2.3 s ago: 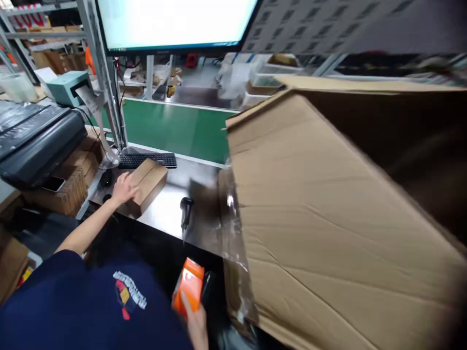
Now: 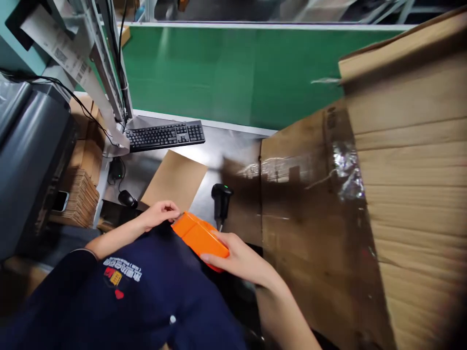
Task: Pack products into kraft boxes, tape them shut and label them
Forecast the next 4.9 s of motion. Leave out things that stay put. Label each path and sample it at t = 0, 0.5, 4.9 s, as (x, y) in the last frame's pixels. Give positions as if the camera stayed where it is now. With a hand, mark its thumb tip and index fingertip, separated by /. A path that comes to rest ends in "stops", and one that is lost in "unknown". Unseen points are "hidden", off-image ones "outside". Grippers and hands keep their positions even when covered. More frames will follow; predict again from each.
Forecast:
orange tape dispenser: (200, 239) (221, 214) (196, 197)
left hand: (182, 211)/(179, 216) (146, 169)/(141, 175) (167, 196)/(174, 169)
right hand: (202, 254)/(207, 254) (218, 224)/(220, 223) (196, 203)/(200, 210)

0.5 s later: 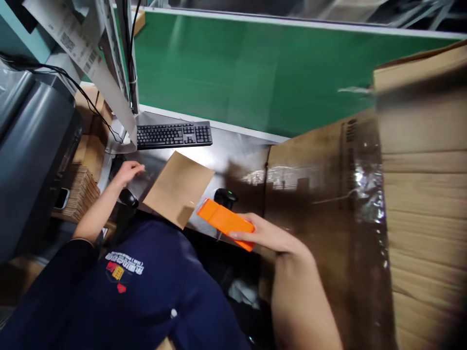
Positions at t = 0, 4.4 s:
orange tape dispenser: (226, 223) (202, 204)
left hand: (151, 169)/(145, 175) (170, 199)/(179, 170)
right hand: (223, 234)/(225, 231) (201, 210)/(205, 217)

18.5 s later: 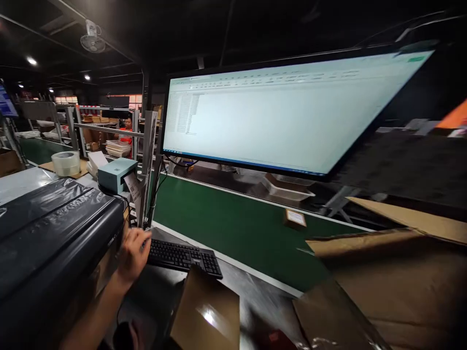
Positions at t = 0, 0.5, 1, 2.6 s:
left hand: (145, 238)/(149, 234) (124, 173)/(126, 175) (145, 184)/(143, 183) (210, 343)/(213, 319)

